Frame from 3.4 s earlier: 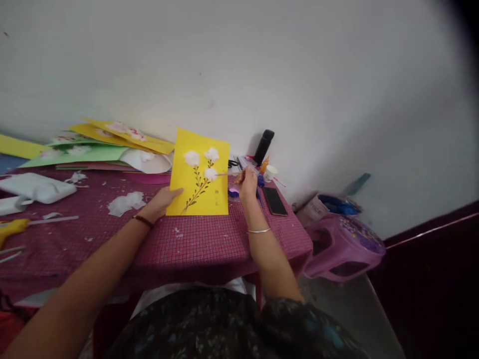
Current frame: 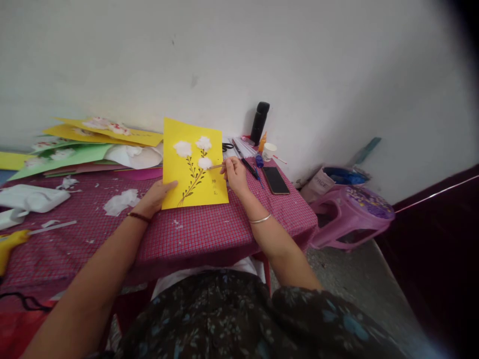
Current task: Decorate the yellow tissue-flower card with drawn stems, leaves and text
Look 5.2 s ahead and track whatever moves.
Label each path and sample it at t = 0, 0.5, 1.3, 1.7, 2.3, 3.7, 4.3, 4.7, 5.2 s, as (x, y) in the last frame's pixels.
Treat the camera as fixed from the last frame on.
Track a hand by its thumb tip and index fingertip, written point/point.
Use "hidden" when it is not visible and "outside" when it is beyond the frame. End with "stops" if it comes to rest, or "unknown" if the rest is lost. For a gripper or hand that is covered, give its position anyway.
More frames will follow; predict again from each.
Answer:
yellow card with white tissue flowers: (195, 166) (195, 166) (200, 166) (202, 167) (202, 169) hidden (189, 175) (186, 180) (180, 187)
thin wooden stick: (218, 166) (215, 162) (211, 154) (204, 158) (200, 157) (232, 154) (231, 169) (239, 163) (256, 185)

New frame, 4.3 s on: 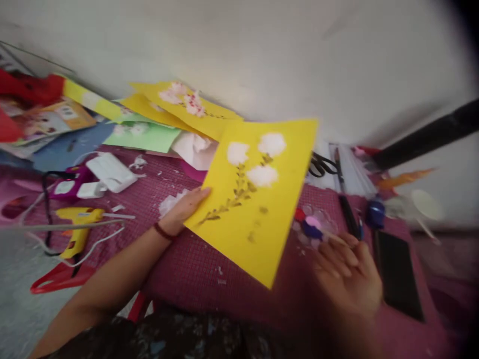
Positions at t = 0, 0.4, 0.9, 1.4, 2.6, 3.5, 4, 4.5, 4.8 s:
yellow card with white tissue flowers: (253, 189) (247, 196) (238, 206) (248, 196) (248, 199) (250, 199) (249, 200) (254, 194) (254, 194)
thin wooden stick: (329, 234) (367, 256) (367, 290) (368, 264) (352, 258) (352, 258) (352, 258) (352, 258) hidden
blue paint bottle: (375, 211) (375, 211) (375, 211) (375, 211) (375, 211) (375, 211) (381, 201) (384, 219) (344, 227)
right hand: (361, 237)/(345, 244) (434, 286)/(398, 285) (444, 344)/(416, 333) (390, 303)/(382, 293) (365, 258)/(363, 259) (377, 243)/(371, 243) (368, 208)/(384, 208) (380, 226)/(374, 211) (339, 247)/(333, 224)

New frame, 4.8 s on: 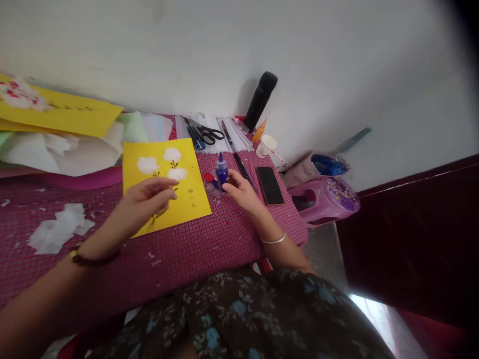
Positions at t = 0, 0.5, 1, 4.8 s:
blue paint bottle: (221, 172) (227, 179) (225, 177) hidden
left hand: (174, 193)/(176, 186) (229, 186)/(225, 177) (228, 182)/(222, 178) unknown
right hand: (221, 185)/(219, 174) (220, 191)/(219, 177) (222, 187)/(221, 180) (239, 114)/(247, 123)

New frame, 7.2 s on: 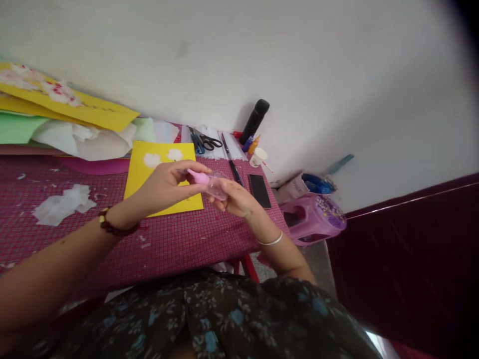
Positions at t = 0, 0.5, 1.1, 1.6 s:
pink paint bottle: (213, 186) (215, 176) (223, 179) (225, 181)
pink nozzle cap: (198, 177) (203, 162) (207, 175) (204, 178)
left hand: (207, 183)/(208, 177) (215, 166)/(212, 169) (207, 178)/(207, 173) (208, 186)/(208, 173)
right hand: (221, 181)/(209, 190) (221, 177)/(215, 176) (217, 183)/(223, 174) (220, 186)/(222, 176)

